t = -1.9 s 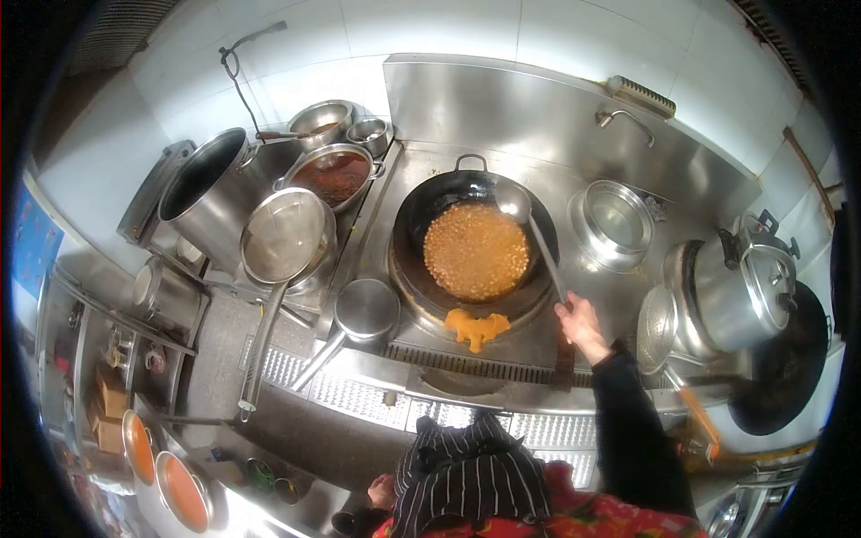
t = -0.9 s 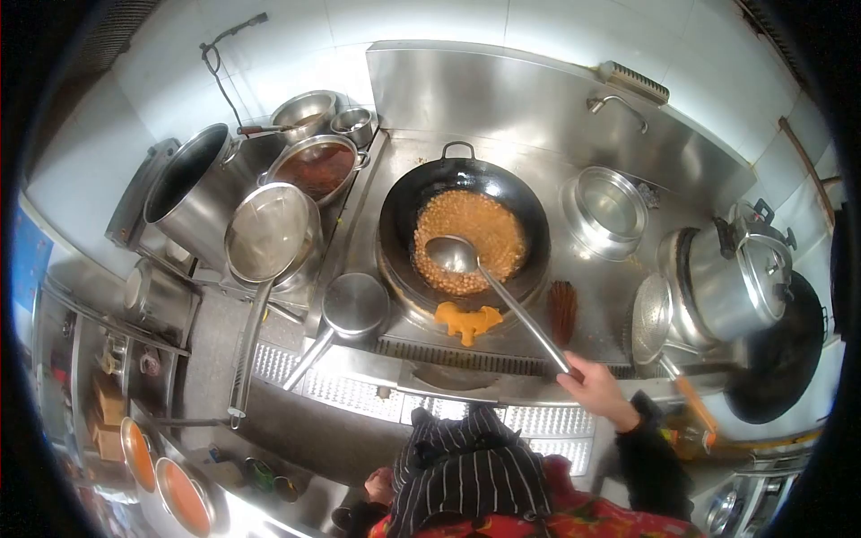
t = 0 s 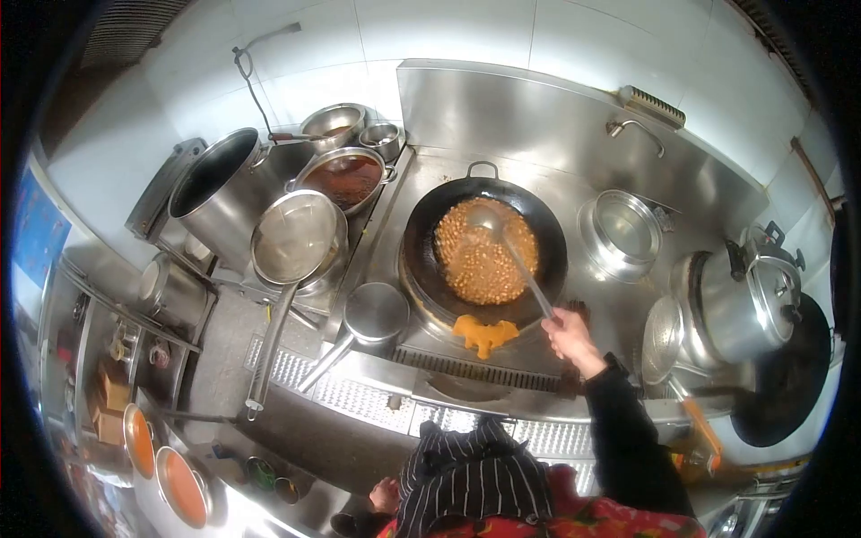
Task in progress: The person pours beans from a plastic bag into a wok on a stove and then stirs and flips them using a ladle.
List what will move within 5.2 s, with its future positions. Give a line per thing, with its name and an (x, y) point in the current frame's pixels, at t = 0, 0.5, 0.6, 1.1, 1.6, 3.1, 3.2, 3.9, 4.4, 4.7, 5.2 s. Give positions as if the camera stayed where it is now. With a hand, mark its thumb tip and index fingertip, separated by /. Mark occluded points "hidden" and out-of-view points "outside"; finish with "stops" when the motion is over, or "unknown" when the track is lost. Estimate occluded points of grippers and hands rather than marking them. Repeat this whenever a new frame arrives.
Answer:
long-handled steel ladle: (514, 256) (521, 263) (515, 272) (531, 293) (525, 304) (515, 297) (514, 291) (509, 279) (535, 237) (521, 272) (511, 305)
right hand: (545, 324)/(546, 314) (548, 329)/(550, 318) (546, 341)/(546, 332) (583, 391)/(589, 367) (585, 379)/(589, 358) (552, 384)/(554, 369) (563, 389)/(569, 367) (558, 349)/(563, 331) (561, 310)/(568, 298) (548, 335)/(546, 332) (552, 377)/(550, 377)

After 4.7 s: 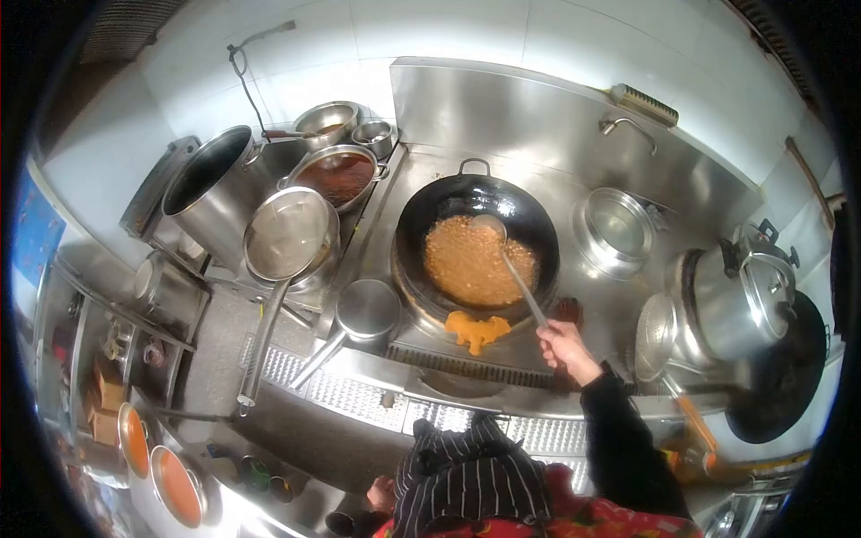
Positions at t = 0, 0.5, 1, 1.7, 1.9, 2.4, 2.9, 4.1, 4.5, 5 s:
long-handled steel ladle: (513, 268) (503, 300) (503, 309) (512, 261) (527, 237) (504, 285) (507, 295) (527, 232) (507, 282) (516, 299)
right hand: (540, 330)/(538, 328) (544, 373)/(543, 372) (573, 390)/(575, 365) (554, 327)/(558, 309) (561, 313)/(566, 298) (535, 348)/(535, 351) (564, 389)/(568, 364) (553, 303)/(561, 286) (544, 343)/(544, 348) (586, 388)/(589, 364)

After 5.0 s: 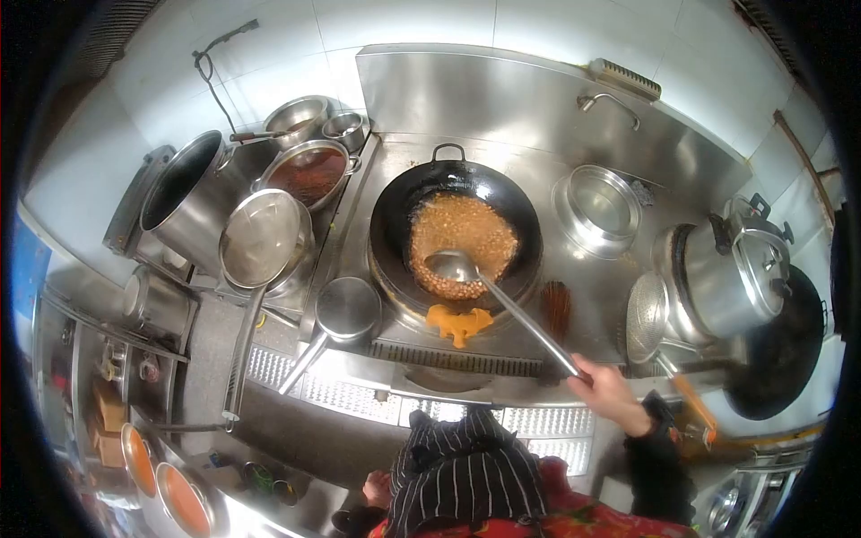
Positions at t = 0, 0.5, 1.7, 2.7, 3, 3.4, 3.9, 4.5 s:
long-handled steel ladle: (495, 291) (498, 274) (481, 291) (511, 219) (487, 269) (486, 288) (498, 302) (479, 250)
left hand: (372, 470)/(382, 468) (370, 464)/(377, 462) (370, 468)/(375, 466) (373, 465)/(377, 469) (400, 454)/(404, 451) (404, 461)/(412, 458) (392, 456)/(406, 454) (372, 473)/(382, 468)
right hand: (574, 381)/(576, 355) (557, 349)/(561, 326) (527, 348)/(526, 347) (545, 292)/(551, 277) (519, 331)/(521, 332) (532, 373)/(528, 363) (580, 379)/(579, 352) (533, 316)/(536, 295)

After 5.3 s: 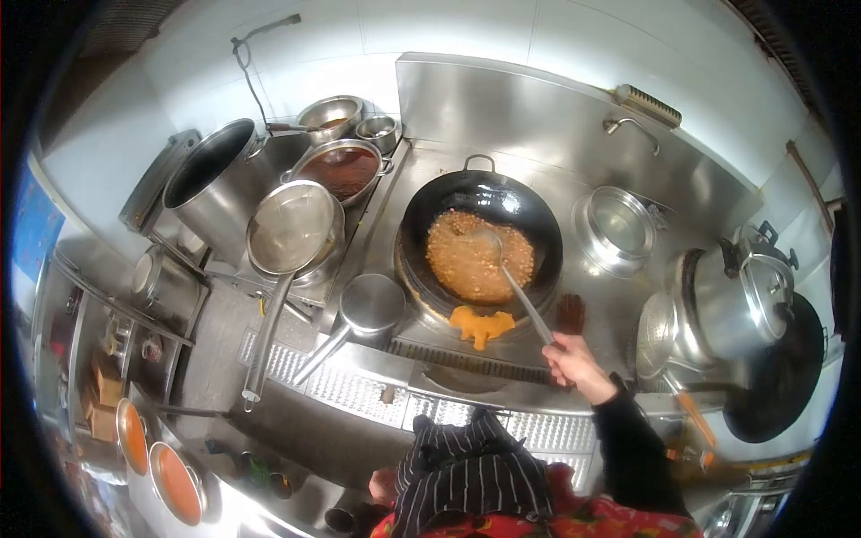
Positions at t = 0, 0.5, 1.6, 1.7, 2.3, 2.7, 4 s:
long-handled steel ladle: (513, 282) (541, 302) (538, 264) (543, 284) (552, 352) (562, 372) (542, 389)
black wok with beans: (482, 243) (482, 243) (485, 246) (483, 249) (480, 302) (472, 335) (469, 343)
orange cloth: (482, 324) (482, 324) (489, 327) (491, 331) (473, 405) (457, 440) (445, 451)
left hand: (382, 470)/(389, 469) (412, 393)/(427, 396) (482, 319)/(479, 317) (484, 322)/(479, 319) (469, 394)/(464, 391) (452, 434)/(447, 424) (443, 536)/(434, 530)
right hand: (548, 350)/(545, 341) (608, 382)/(608, 357) (567, 336)/(568, 332) (570, 351)/(569, 352) (581, 453)/(580, 431) (578, 479)/(583, 454) (583, 452)/(578, 448)

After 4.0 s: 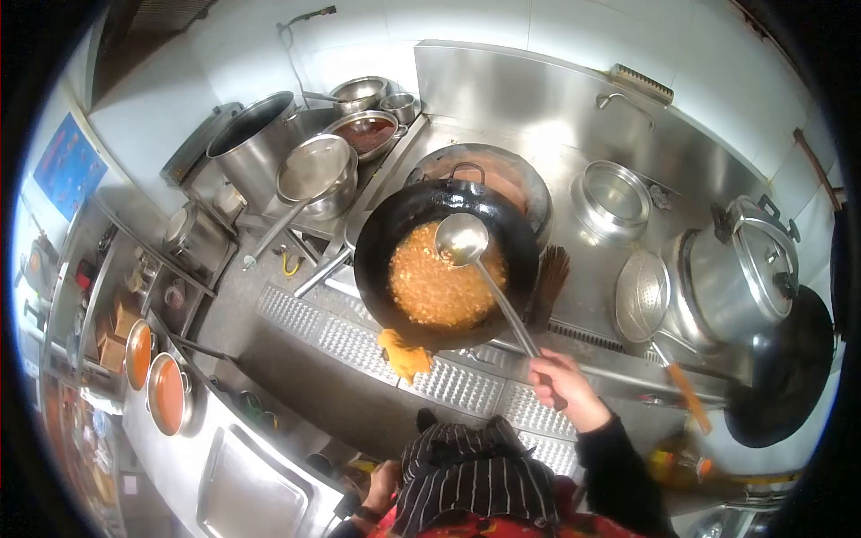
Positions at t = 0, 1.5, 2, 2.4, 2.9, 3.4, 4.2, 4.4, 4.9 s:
long-handled steel ladle: (491, 284) (510, 253) (466, 305) (485, 312) (471, 308) (470, 277) (477, 312) (484, 312) (470, 306)
left hand: (402, 474)/(395, 467) (411, 499)/(408, 475) (411, 499)/(407, 475) (410, 497)/(406, 475) (414, 495)/(411, 470) (428, 487)/(425, 469) (427, 490)/(425, 471) (425, 491)/(424, 470) (417, 494)/(415, 469)
right hand: (533, 362)/(530, 359) (545, 338)/(551, 317) (510, 391)/(504, 380) (554, 418)/(558, 391) (548, 396)/(549, 369) (524, 340)/(525, 317) (550, 399)/(545, 376) (575, 407)/(571, 379) (541, 390)/(543, 363)

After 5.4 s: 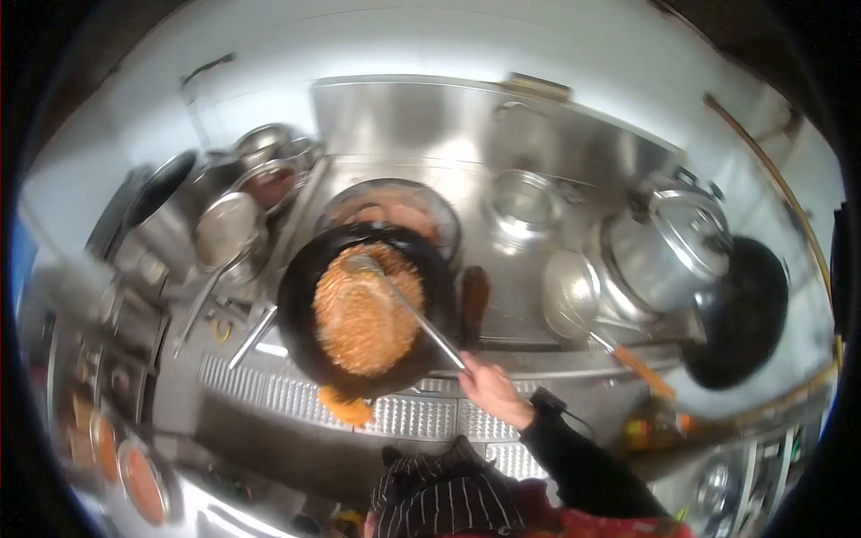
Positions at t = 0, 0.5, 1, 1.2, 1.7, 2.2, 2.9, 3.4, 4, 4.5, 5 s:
long-handled steel ladle: (400, 297) (419, 331) (404, 359) (395, 381) (396, 331) (414, 297) (391, 366) (386, 367) (428, 370) (395, 340) (405, 281)
left hand: (389, 512)/(383, 495) (388, 491)/(384, 479) (380, 511)/(380, 503) (376, 515)/(382, 512) (391, 529)/(383, 511) (395, 535)/(385, 515) (398, 528)/(388, 512) (401, 536)/(390, 515) (400, 536)/(389, 513) stops
right hand: (465, 373)/(466, 357) (457, 398)/(456, 396) (485, 450)/(482, 424) (501, 452)/(493, 425) (477, 404)/(476, 379) (471, 365)/(472, 344) (464, 416)/(465, 418) (470, 435)/(466, 435) (550, 437)/(543, 408) (486, 402)/(483, 379) (472, 362)/(475, 340)

